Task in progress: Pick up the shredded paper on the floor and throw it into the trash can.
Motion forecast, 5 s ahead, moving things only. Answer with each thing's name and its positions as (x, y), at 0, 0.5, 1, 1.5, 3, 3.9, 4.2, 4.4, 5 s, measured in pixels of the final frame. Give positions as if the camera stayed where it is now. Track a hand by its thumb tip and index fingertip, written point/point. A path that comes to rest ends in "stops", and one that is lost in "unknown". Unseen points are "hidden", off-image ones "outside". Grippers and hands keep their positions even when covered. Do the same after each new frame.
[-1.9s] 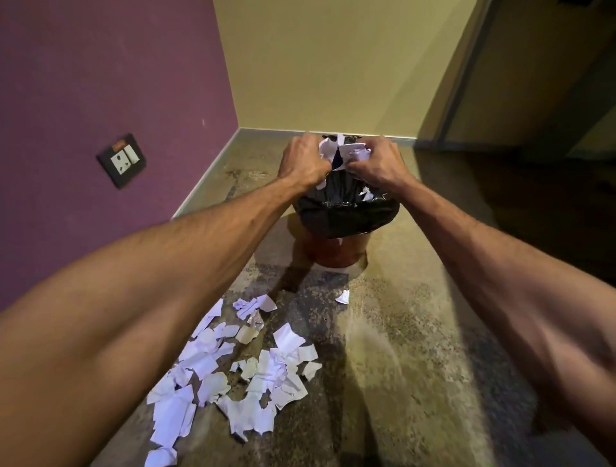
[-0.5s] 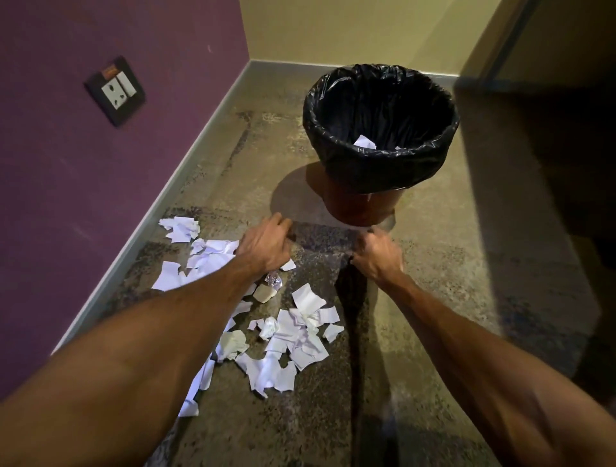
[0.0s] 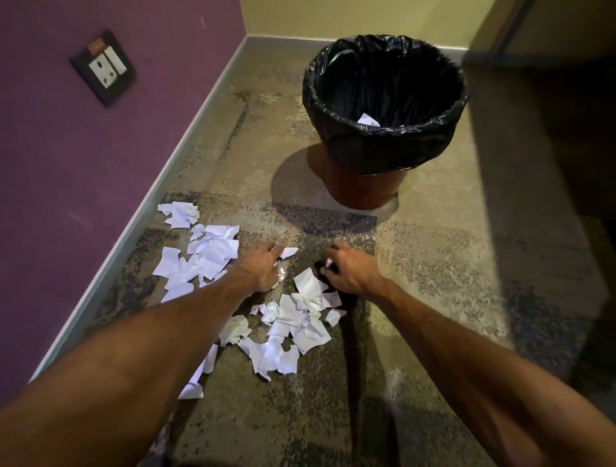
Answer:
handful of white paper scraps: (300, 310) (288, 308) (300, 302) (324, 202) hidden hidden hidden hidden hidden
handful of white paper scraps: (268, 355) (268, 355) (268, 355) (268, 355) (268, 355) (252, 355) (257, 351) (265, 346) (291, 235)
left hand: (278, 265)/(281, 245) (275, 332)/(284, 285) (271, 300)/(279, 298) (295, 213)/(292, 206) (330, 108)/(337, 100) (245, 376)/(242, 325) (244, 364)/(239, 337) (238, 352)/(236, 341) (259, 254)/(260, 246)
right hand: (322, 268)/(324, 256) (297, 331)/(292, 288) (317, 310)/(319, 305) (341, 202)/(353, 205) (383, 94)/(370, 97) (266, 369)/(243, 323) (273, 345)/(260, 329) (282, 327)/(271, 323) (309, 229)/(307, 230)

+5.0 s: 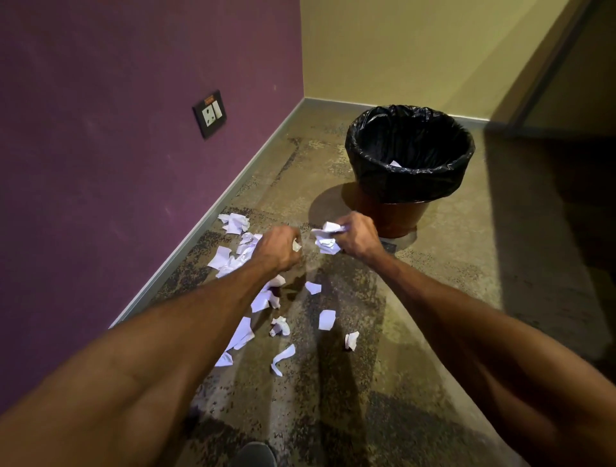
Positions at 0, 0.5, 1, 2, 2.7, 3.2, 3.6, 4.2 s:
handful of white paper scraps: (324, 240) (405, 141) (404, 166) hidden hidden hidden hidden hidden
handful of white paper scraps: (258, 287) (258, 287) (258, 287) (260, 289) (252, 294) (277, 274) (309, 205) (415, 126)
left hand: (298, 251)/(299, 245) (384, 137)/(384, 132) (402, 151)/(401, 131) (256, 304)/(242, 278) (249, 309)/(239, 281) (256, 297)/(246, 284) (287, 233)/(288, 223) (390, 129)/(399, 114)
right hand: (338, 237)/(337, 238) (415, 135)/(425, 144) (412, 137)/(417, 126) (273, 286)/(265, 268) (263, 298)/(253, 287) (286, 272)/(283, 266) (321, 213)/(320, 209) (425, 142)/(426, 132)

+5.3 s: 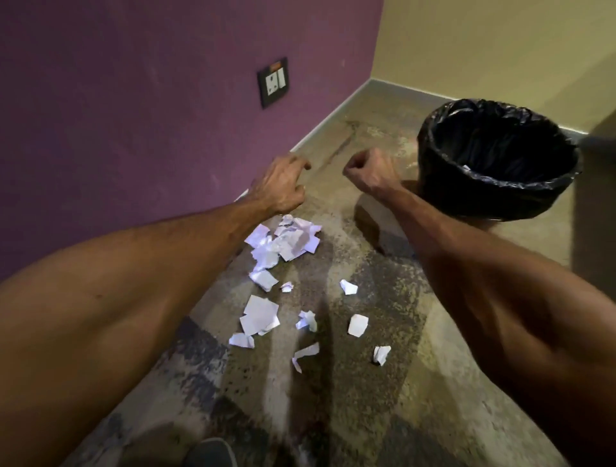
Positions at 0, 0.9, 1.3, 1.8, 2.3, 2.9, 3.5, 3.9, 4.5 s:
handful of white paper scraps: (292, 239) (289, 242) (288, 240) (317, 253) (367, 200) (514, 134) (479, 172) (479, 172) hidden
handful of white paper scraps: hidden hidden hidden hidden hidden hidden (320, 251) (320, 251) (266, 258)
left hand: (299, 188)/(306, 168) (293, 202)/(286, 186) (287, 216)/(284, 206) (291, 255)/(294, 247) (338, 197)/(341, 196) (491, 128)/(488, 123) (466, 142)/(468, 123) (336, 167)/(337, 150) (267, 246)/(261, 234)
right hand: (351, 172)/(346, 175) (283, 248)/(287, 214) (293, 253)/(286, 221) (332, 258)/(328, 240) (390, 207)/(383, 192) (537, 138)/(543, 128) (505, 134)/(493, 116) (366, 167)/(353, 167) (287, 246)/(290, 239)

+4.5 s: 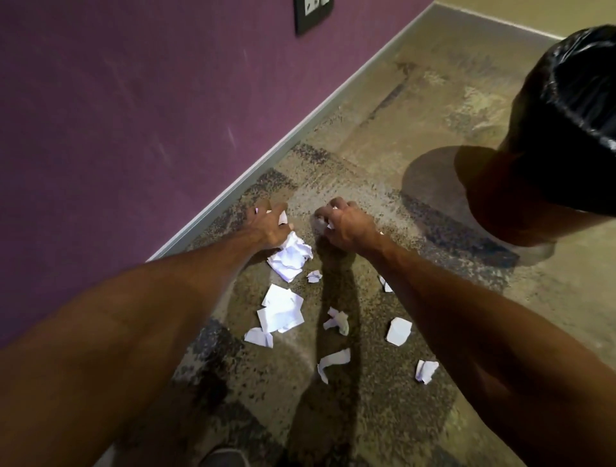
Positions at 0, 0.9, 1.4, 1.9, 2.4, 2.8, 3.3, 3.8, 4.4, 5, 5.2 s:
handful of white paper scraps: (291, 241) (358, 298) (365, 292) (478, 170) outside outside hidden hidden hidden hidden hidden
handful of white paper scraps: (281, 309) (281, 309) (281, 309) (281, 309) (281, 309) (281, 309) (281, 309) (308, 316) (332, 341) (385, 363) (397, 369)
left hand: (292, 224)/(285, 206) (341, 309)/(338, 281) (338, 292)/(345, 280) (455, 170)/(450, 169) outside outside (415, 189)/(414, 149) (300, 327)/(282, 293) (335, 368)/(329, 330) (383, 405)/(371, 354) (388, 398)/(371, 344)
right hand: (316, 226)/(320, 216) (386, 313)/(377, 292) (387, 293)/(387, 294) (503, 176)/(499, 171) outside outside (505, 154)/(498, 145) (313, 350)/(306, 290) (364, 339)/(360, 325) (425, 392)/(409, 348) (445, 366)/(450, 325)

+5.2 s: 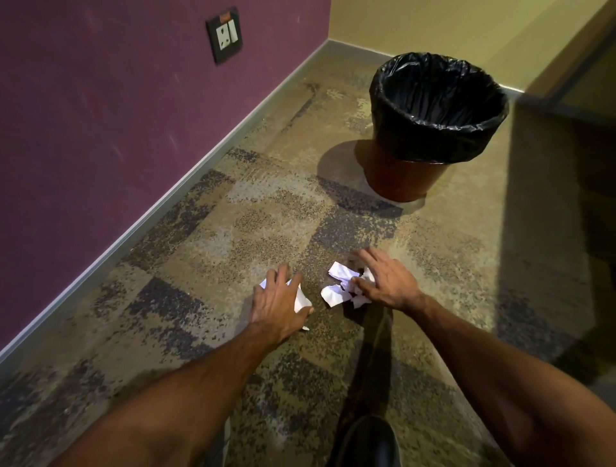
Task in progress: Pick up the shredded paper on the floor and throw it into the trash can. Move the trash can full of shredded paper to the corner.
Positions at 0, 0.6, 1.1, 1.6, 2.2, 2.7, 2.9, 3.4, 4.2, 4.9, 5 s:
handful of white paper scraps: (322, 292) (313, 292) (301, 288) (300, 286) (306, 270) (331, 200) (347, 173) (442, 72) (423, 120) stops
single white paper scrap: hidden hidden hidden hidden hidden (326, 237) (326, 237) (326, 237) (326, 237) (333, 203) (343, 174)
left hand: (315, 307)/(300, 276) (311, 320)/(291, 279) (308, 302)/(293, 278) (298, 304)/(286, 276) (282, 276)/(283, 267) (305, 208)/(304, 202) (325, 180)/(323, 173) (422, 73)/(413, 70) (361, 112)/(373, 96) (318, 194)/(321, 193) (325, 174)/(328, 176)
right hand: (349, 275)/(353, 252) (324, 308)/(335, 264) (310, 291)/(312, 280) (312, 285)/(313, 278) (321, 279)/(324, 274) (349, 210)/(349, 202) (358, 181)/(359, 174) (445, 93)/(454, 83) (355, 172)/(349, 175) (347, 200)/(348, 202) (359, 176)/(359, 179)

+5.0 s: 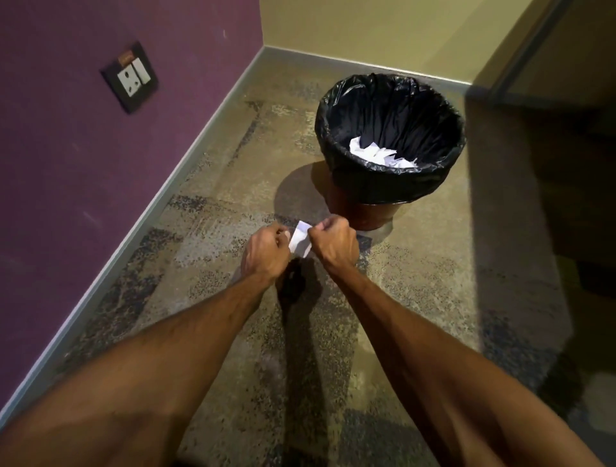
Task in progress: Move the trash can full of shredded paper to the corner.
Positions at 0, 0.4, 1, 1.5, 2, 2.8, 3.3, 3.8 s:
red trash can with black liner: (385, 151) (385, 151) (385, 151) (385, 151) (384, 125) (314, 11) (298, 17) (291, 33)
single white paper scrap: (300, 239) (358, 95) hidden hidden hidden hidden hidden hidden
left hand: (281, 233)/(284, 231) (336, 114)/(339, 110) (348, 110)/(335, 76) (343, 111)/(324, 100) (341, 68)/(325, 63) outside outside (253, 9)/(246, 12)
right hand: (319, 229)/(320, 230) (378, 112)/(378, 121) (428, 116)/(424, 123) (451, 121)/(473, 121) (458, 86)/(478, 91) outside outside outside

